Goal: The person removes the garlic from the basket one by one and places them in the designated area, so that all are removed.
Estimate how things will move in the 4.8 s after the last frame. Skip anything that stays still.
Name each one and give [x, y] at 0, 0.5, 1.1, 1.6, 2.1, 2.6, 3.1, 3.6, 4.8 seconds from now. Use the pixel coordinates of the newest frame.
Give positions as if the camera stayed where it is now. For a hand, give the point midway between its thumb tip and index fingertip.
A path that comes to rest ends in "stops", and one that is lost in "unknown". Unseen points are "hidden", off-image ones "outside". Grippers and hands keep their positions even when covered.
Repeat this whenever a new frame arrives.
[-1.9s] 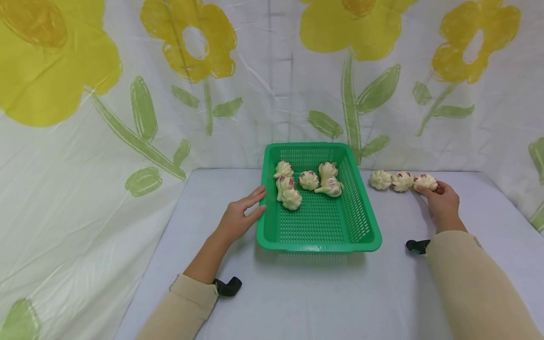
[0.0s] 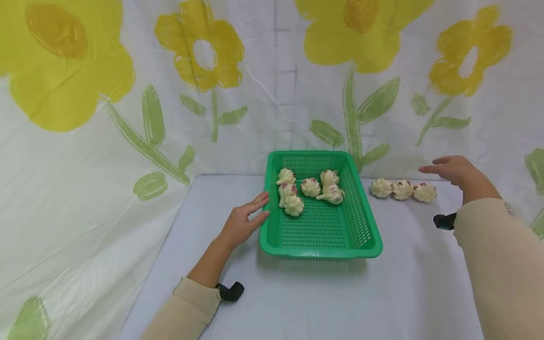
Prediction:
right hand: [425, 166] [377, 152] [326, 152] [312, 158] [305, 169] [302, 176] [300, 180] stops

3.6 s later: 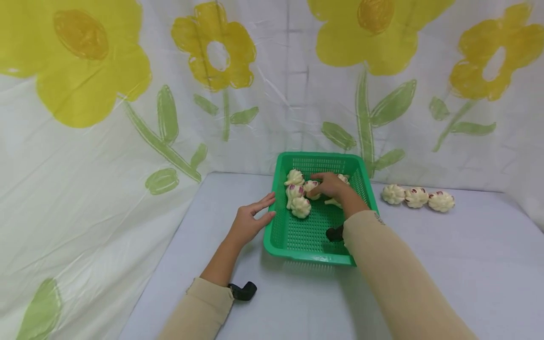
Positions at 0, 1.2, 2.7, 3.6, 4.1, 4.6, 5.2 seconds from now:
white garlic bulb with purple streaks: [312, 190] [312, 184] [307, 170] [328, 141] [402, 144] [429, 174] [419, 192]
right hand: [306, 185] [307, 181] [301, 167] [323, 136] [396, 138] [423, 169] [414, 187]

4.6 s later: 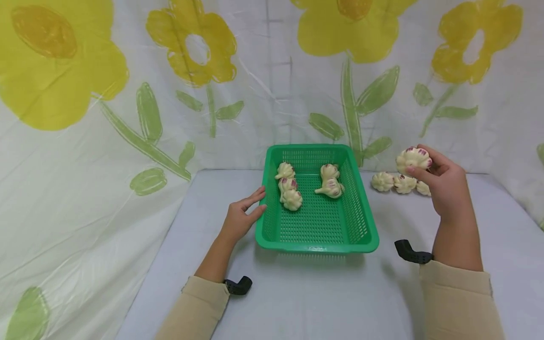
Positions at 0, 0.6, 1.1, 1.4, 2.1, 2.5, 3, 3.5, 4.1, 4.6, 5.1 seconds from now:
white garlic bulb with purple streaks: [414, 161] [406, 180] [395, 195] [391, 200] [390, 198] stops
right hand: [409, 156] [401, 174] [388, 191] [385, 196] [388, 194] [390, 193] [390, 192] [390, 191] [373, 178] [349, 158] [317, 151]

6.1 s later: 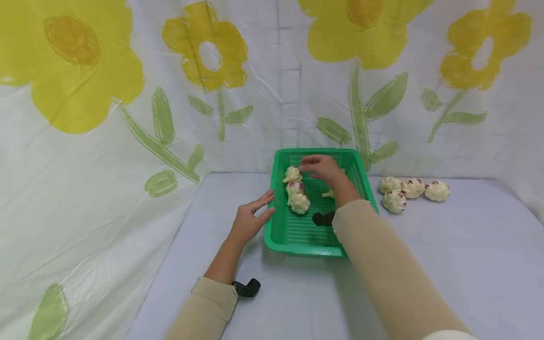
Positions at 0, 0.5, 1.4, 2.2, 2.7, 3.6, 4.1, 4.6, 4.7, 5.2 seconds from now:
white garlic bulb with short stem: [292, 175] [292, 175] [291, 174] [290, 173] [292, 171] [303, 157] [328, 139] [371, 143] [381, 145] [411, 169]
right hand: [298, 164] [294, 168] [287, 174] [285, 174] [286, 174] [297, 160] [321, 144] [367, 145] [375, 147] [406, 170]

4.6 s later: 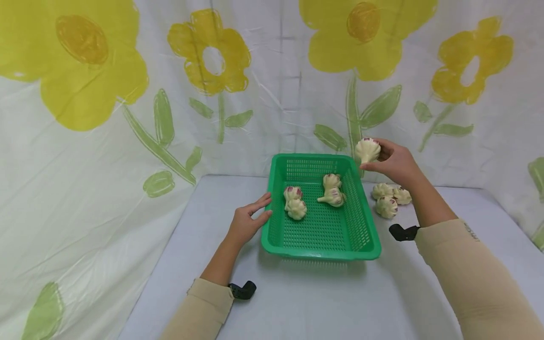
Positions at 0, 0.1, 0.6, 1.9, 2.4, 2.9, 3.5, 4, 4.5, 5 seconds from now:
white garlic bulb with short stem: [367, 150] [376, 153] [404, 175] [412, 213] [408, 217] [409, 213] stops
right hand: [363, 152] [370, 154] [398, 176] [406, 212] [403, 212] [406, 211] [405, 208] [406, 208] [406, 207] [406, 198]

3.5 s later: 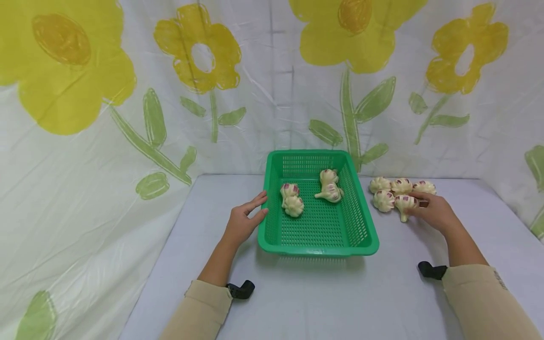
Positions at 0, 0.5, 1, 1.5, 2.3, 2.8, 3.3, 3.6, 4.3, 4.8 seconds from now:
white garlic bulb with long stem: [331, 193] [331, 193] [331, 193] [331, 193] [331, 193] [331, 193] [331, 193] [330, 193] [318, 196] [312, 194]
right hand: [403, 202] [404, 202] [404, 201] [404, 192] [369, 176] [330, 167] [317, 173] [315, 179] [315, 191] [310, 191]

